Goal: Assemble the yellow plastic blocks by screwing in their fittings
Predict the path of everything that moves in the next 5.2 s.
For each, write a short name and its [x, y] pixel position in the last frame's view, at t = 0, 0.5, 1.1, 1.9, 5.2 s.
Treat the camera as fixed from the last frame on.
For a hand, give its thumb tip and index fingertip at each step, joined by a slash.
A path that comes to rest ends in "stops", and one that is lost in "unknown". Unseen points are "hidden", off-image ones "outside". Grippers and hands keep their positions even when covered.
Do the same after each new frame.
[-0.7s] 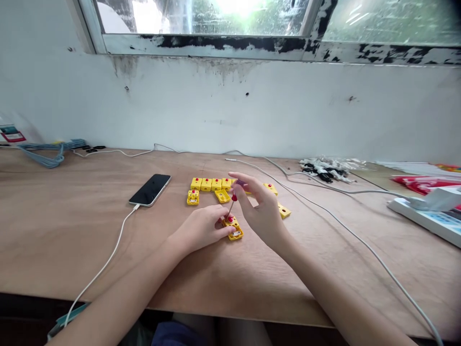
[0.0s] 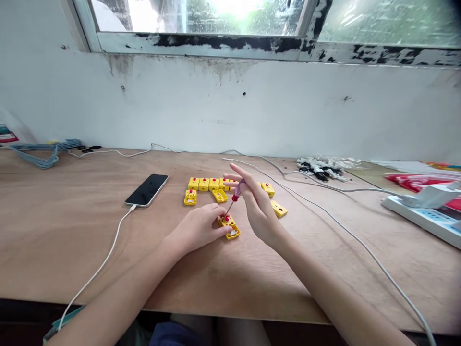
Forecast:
left hand: [231, 228]/[225, 225] [232, 227]/[228, 224] [232, 227]/[227, 224] [232, 227]/[226, 226] [246, 288]/[251, 293]
right hand: [241, 184]/[230, 165] [234, 185]/[227, 175] [235, 183]/[238, 182] [232, 187]/[232, 181] [231, 190]/[228, 180]

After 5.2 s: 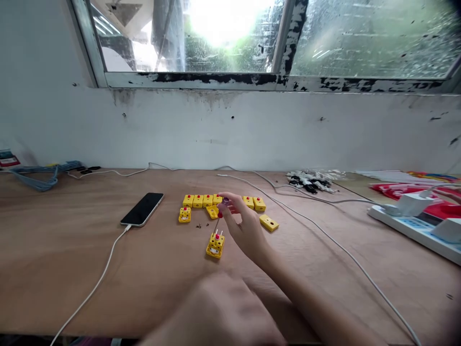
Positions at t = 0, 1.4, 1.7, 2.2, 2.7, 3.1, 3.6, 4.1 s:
small screwdriver with purple and red handle: [220, 215] [232, 206] [235, 207] [233, 211] [227, 213] stops
left hand: [236, 305]/[242, 311] [223, 246]/[211, 242] [219, 228]/[216, 220] [218, 229]/[219, 230] [219, 236]/[219, 237] [218, 239]/[217, 240] stops
right hand: [220, 206]/[218, 197] [232, 199]/[237, 190] [237, 200]/[243, 189] [233, 204]/[238, 193] [225, 207]/[225, 194] [222, 210]/[221, 197] [219, 210]/[221, 196] [224, 203]/[219, 194]

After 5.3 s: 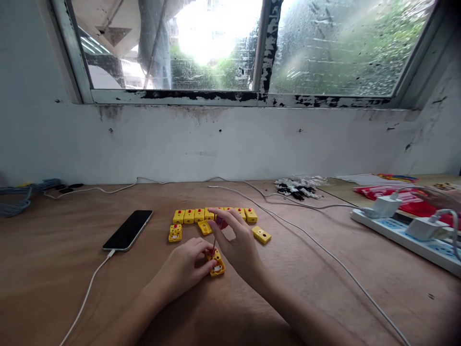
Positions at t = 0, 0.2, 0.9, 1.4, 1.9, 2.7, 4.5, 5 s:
left hand: [213, 261]/[214, 257] [212, 262]/[213, 257] [217, 275]/[216, 260] [219, 271]/[215, 262] stops

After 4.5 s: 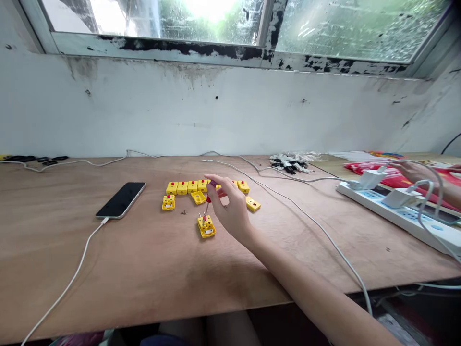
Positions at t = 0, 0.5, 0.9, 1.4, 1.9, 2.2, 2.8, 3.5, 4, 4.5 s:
small screwdriver with purple and red handle: [209, 199] [207, 200] [208, 200] [208, 199] [206, 197] [208, 198] [206, 198] [204, 199] [213, 199] [199, 201]
open yellow plastic block with red button: [206, 227] [206, 227] [206, 227] [206, 226] [206, 227] [206, 227] [206, 227] [206, 227] [209, 239] [216, 243]
right hand: [210, 186]/[203, 179] [210, 186]/[201, 179] [205, 188]/[203, 182] [206, 186]/[204, 177] [206, 185]/[207, 181] [207, 184]/[212, 184] [206, 186]/[200, 177] [204, 188]/[194, 178] [214, 181]/[211, 171] [200, 194]/[197, 190]

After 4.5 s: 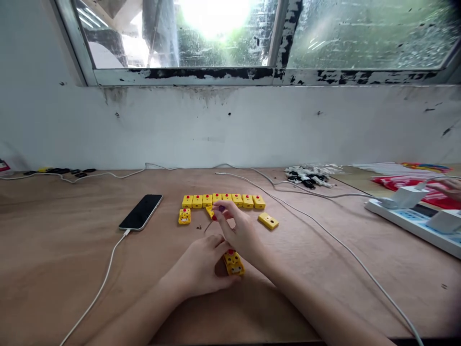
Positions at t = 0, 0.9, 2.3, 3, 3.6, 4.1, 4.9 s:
small screwdriver with purple and red handle: [215, 216] [212, 216] [230, 213] [229, 214] [226, 214] [228, 214] [225, 209]
open yellow plastic block with red button: [233, 262] [233, 258] [215, 236] stops
left hand: [236, 277]/[239, 250] [237, 273]/[238, 247] [214, 230]/[216, 228] [216, 230]/[217, 229] [217, 231]/[217, 232] [218, 234]/[217, 229] [219, 239]/[218, 230]
right hand: [217, 210]/[214, 206] [216, 210]/[214, 208] [234, 205]/[230, 200] [231, 207]/[228, 202] [228, 207]/[223, 202] [230, 206]/[225, 201] [227, 201]/[221, 189]

